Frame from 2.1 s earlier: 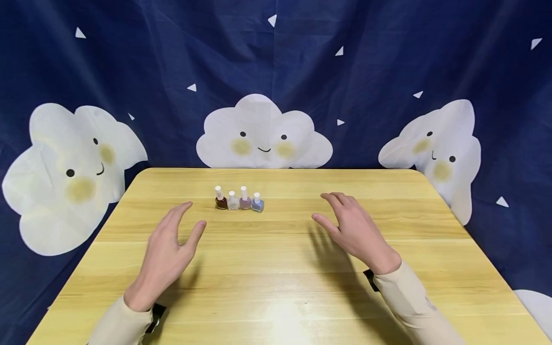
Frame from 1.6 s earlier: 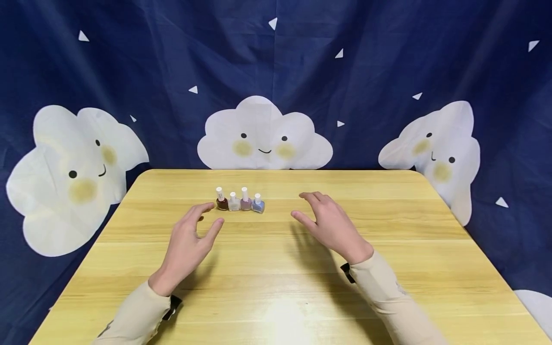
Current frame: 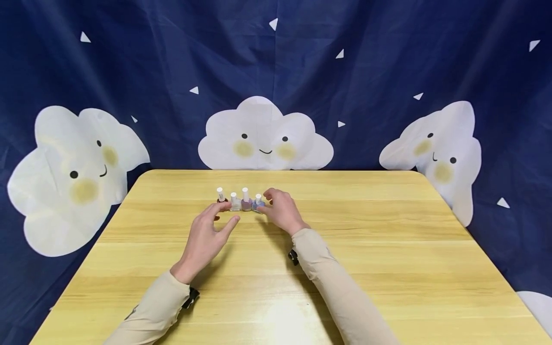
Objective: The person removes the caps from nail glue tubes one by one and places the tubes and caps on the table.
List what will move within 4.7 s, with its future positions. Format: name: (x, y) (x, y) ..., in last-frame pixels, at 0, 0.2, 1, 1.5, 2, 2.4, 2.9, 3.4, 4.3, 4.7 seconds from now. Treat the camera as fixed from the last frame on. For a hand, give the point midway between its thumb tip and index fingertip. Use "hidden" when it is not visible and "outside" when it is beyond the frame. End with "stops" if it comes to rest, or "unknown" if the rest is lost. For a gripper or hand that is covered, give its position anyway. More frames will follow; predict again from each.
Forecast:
blue nail polish bottle with white cap: (259, 204) (259, 203) (264, 206) (278, 208) (281, 208) (280, 215) (274, 220) (270, 222) (267, 233) (268, 231)
left hand: (233, 213) (234, 213) (236, 213) (243, 215) (254, 212) (261, 219) (264, 222) (264, 224) (263, 234) (264, 234)
right hand: (258, 202) (256, 203) (263, 209) (278, 209) (281, 211) (280, 218) (274, 222) (269, 226) stops

